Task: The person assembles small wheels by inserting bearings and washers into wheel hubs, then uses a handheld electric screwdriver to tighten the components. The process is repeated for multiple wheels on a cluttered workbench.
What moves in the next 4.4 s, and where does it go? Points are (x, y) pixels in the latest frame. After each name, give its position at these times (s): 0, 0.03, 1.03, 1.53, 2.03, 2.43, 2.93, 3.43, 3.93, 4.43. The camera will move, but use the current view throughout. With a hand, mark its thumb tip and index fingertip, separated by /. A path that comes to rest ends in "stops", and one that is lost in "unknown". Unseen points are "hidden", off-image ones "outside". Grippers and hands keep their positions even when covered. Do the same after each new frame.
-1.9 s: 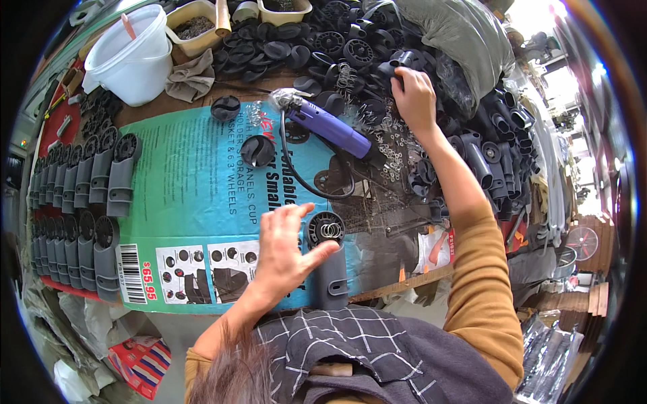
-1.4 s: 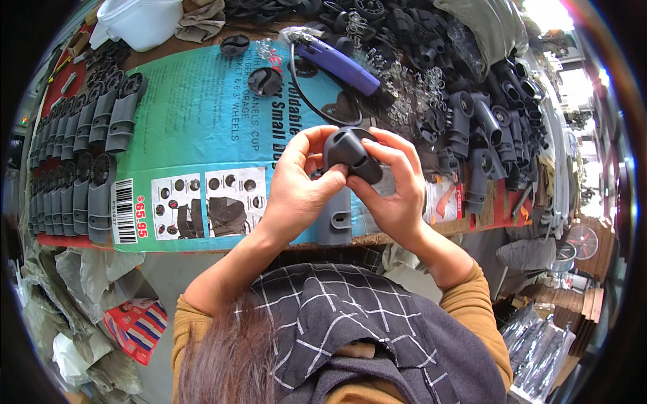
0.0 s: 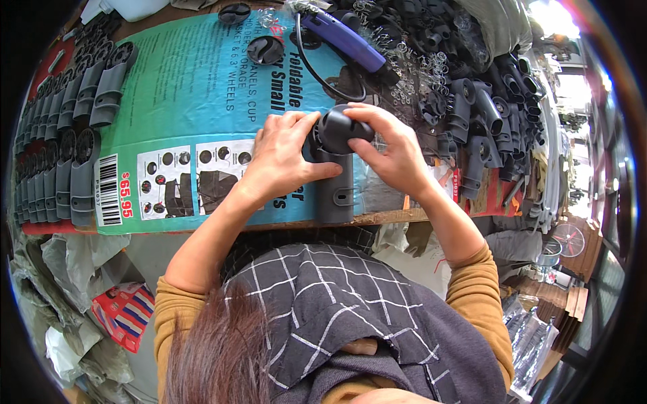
gray plastic hub housing: (334, 177) (333, 176) (331, 197) (364, 160) (359, 195) (370, 151) (339, 185) stops
black round joint cap: (344, 129) (340, 134) (335, 166) (369, 191) (356, 221) (353, 167) hidden hidden hidden hidden
small metal washer: hidden hidden hidden hidden hidden hidden hidden hidden (380, 111) (344, 141)
left hand: (334, 169)/(312, 116) (334, 168)/(312, 116) (345, 149)/(310, 140) (376, 205)/(360, 158) (373, 246)/(354, 188) (365, 184)/(369, 125) (362, 158)/(345, 121) (352, 165)/(342, 127) stops
right hand: (358, 143)/(355, 116) (352, 144)/(348, 117) (338, 175)/(341, 149) (369, 224)/(352, 159) (354, 237)/(358, 197) (361, 177)/(377, 154) (356, 166)/(355, 150) (379, 120)/(377, 119) (383, 113)/(385, 115) (350, 147)/(351, 145)

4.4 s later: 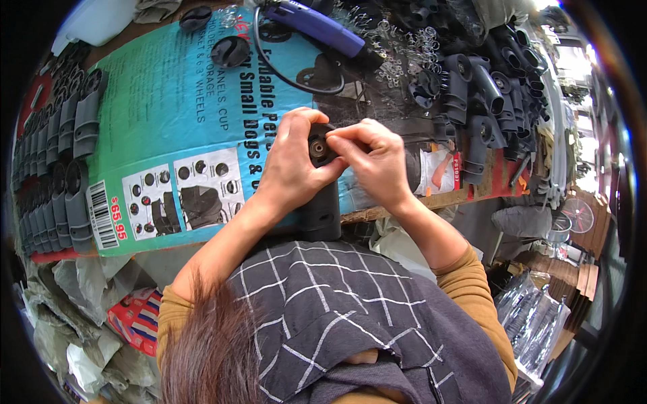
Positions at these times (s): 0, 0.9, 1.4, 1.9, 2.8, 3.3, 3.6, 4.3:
purple electric screwdriver: (321, 28) (321, 28) (363, 11) (491, 146) (480, 164) (466, 194) (454, 191) (414, 162)
left hand: (340, 161)/(319, 119) (336, 159)/(328, 151) (341, 158)/(329, 152) (341, 155)/(329, 153) (342, 159)/(332, 153) (340, 157)/(337, 144) (334, 157)/(335, 139) (330, 148)/(331, 122)
right hand: (333, 143)/(334, 140) (330, 153)/(340, 148) (348, 32)/outside (545, 170)/(506, 92) (545, 218)/(504, 98) (514, 272)/(486, 112) (496, 271)/(474, 104) (432, 273)/(395, 98)

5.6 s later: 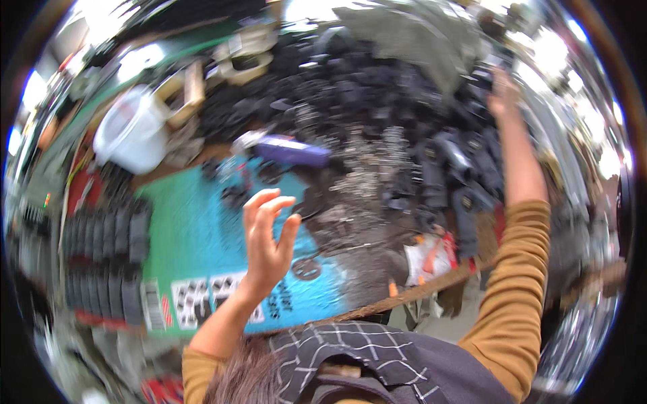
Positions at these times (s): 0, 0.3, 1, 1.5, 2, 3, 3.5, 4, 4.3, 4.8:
gray plastic hub housing: (487, 83) (478, 100) hidden hidden hidden hidden hidden hidden hidden hidden
gray plastic hub housing: (139, 230) (134, 239) (290, 291) (292, 289) (292, 289) (292, 289) (292, 289) (292, 289) (295, 291) (300, 291)
tangled bunch of metal springs: (231, 170) (231, 170) (230, 167) (222, 196) (203, 220) (223, 213) (216, 214) hidden hidden hidden
metal coil spring: hidden hidden hidden hidden hidden hidden (232, 202) (273, 219) (290, 258) (292, 258)
left hand: (297, 217)/(288, 201) (169, 212)/(155, 204) (305, 280)/(268, 241) (228, 198)/(218, 186) (198, 201)/(204, 213) (215, 209)/(219, 228) (207, 201)/(214, 225) (256, 237)/(262, 234) (306, 278)/(280, 240) (306, 279)/(281, 243)
right hand: (487, 85)/(489, 73) (485, 100)/(485, 95) (233, 157)/(241, 150) (225, 175)/(240, 184) (220, 223)/(207, 204) (227, 191)/(204, 183) (231, 209)/(206, 206) (277, 228)/(269, 214) (301, 262)/(293, 253) (302, 265)/(288, 245)

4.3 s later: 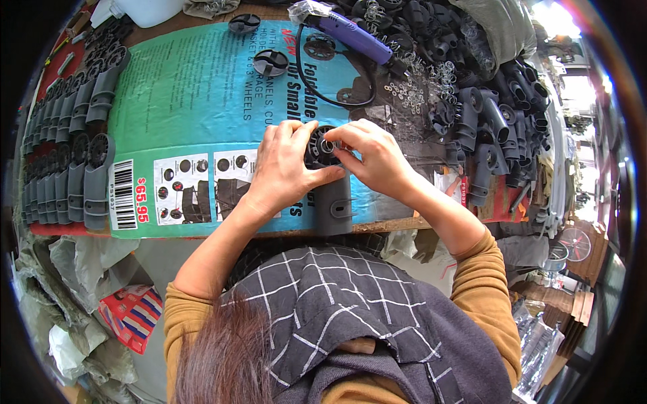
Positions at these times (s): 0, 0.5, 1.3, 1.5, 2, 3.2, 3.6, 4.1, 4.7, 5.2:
gray plastic hub housing: (331, 186) (334, 187) (336, 188) (336, 188) (334, 181) (337, 190) (337, 192) (338, 191) (339, 195) (336, 198)
black round joint cap: hidden hidden (373, 61) (362, 127) (383, 148) (338, 143) (354, 145) (357, 139) (335, 150) (336, 156)
left hand: (337, 174)/(313, 123) (335, 176)/(314, 127) (357, 122)/(329, 78) (356, 126)/(348, 95) (337, 179)/(310, 121) (331, 163)/(312, 129) (334, 177)/(325, 126) (333, 175)/(321, 130) (332, 170)/(319, 142) (345, 173)/(315, 145)
right hand: (339, 153)/(332, 140) (339, 157)/(329, 129) (404, 61)/(386, 53) (383, 131)/(379, 79) (384, 158)/(397, 142) (341, 157)/(334, 130) (360, 154)/(359, 123) (358, 148)/(363, 127) (348, 168)/(341, 141) (340, 178)/(341, 151)

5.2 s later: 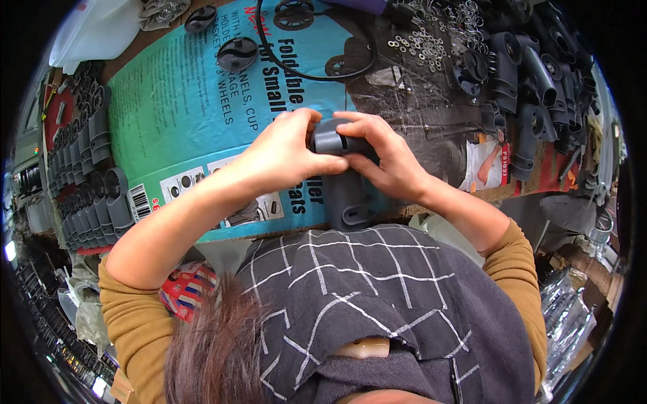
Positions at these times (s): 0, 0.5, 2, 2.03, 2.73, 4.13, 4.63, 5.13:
purple electric screwdriver: (362, 4) (362, 4) (362, 4) (362, 4) (362, 4) outside (483, 60) (530, 175)
gray plastic hub housing: (345, 187) (370, 178) (345, 178) (347, 177) (351, 185) (353, 177) stops
black round joint cap: (339, 139) (369, 212) hidden hidden hidden hidden hidden hidden
small metal washer: hidden hidden (422, 56) (420, 56) (342, 137) hidden hidden hidden
left hand: (347, 162)/(317, 127) (375, 236)/(361, 171) (362, 153)/(341, 111) (363, 153)/(342, 111) (360, 149)/(344, 106) (360, 144)/(356, 138) (365, 142)/(360, 135) (362, 140)/(359, 132)
right hand: (347, 163)/(343, 134) (366, 236)/(361, 173) (423, 61)/(426, 58) (422, 59)/(426, 56) (346, 135)/(348, 130) (334, 4)/outside (439, 59)/(467, 25) (595, 244)/(557, 98)

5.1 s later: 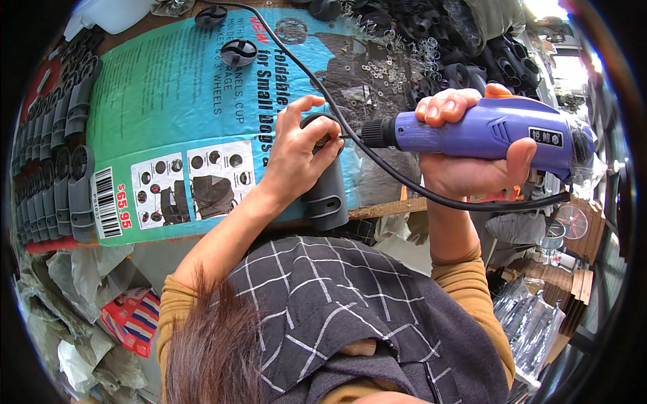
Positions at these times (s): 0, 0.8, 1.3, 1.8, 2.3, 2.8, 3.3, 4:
purple electric screwdriver: (483, 131) (461, 152) (446, 146) (414, 122) outside (315, 11) stops
gray plastic hub housing: (326, 178) (327, 182) (327, 183) (326, 183) (324, 173) (458, 48) (518, 55) hidden
gray plastic hub housing: (83, 95) (83, 95) (83, 95) (83, 95) (83, 95) (83, 95) (80, 95) (327, 155)
small metal screw: (339, 136) (325, 138) (323, 138) hidden hidden hidden hidden hidden
left hand: (335, 144)/(333, 136) (341, 147)/(323, 131) (332, 143)/(330, 113) (333, 143)/(331, 114) (331, 133)/(327, 109) (309, 15)/outside (86, 102)/(66, 91) (331, 140)/(309, 95)
right hand: (545, 168)/(495, 81) (518, 210)/(463, 79) (494, 197)/(432, 67) (448, 218)/(397, 68) (306, 18)/outside (466, 54)/(452, 59) (537, 57)/(535, 55) (392, 21)/(398, 20)

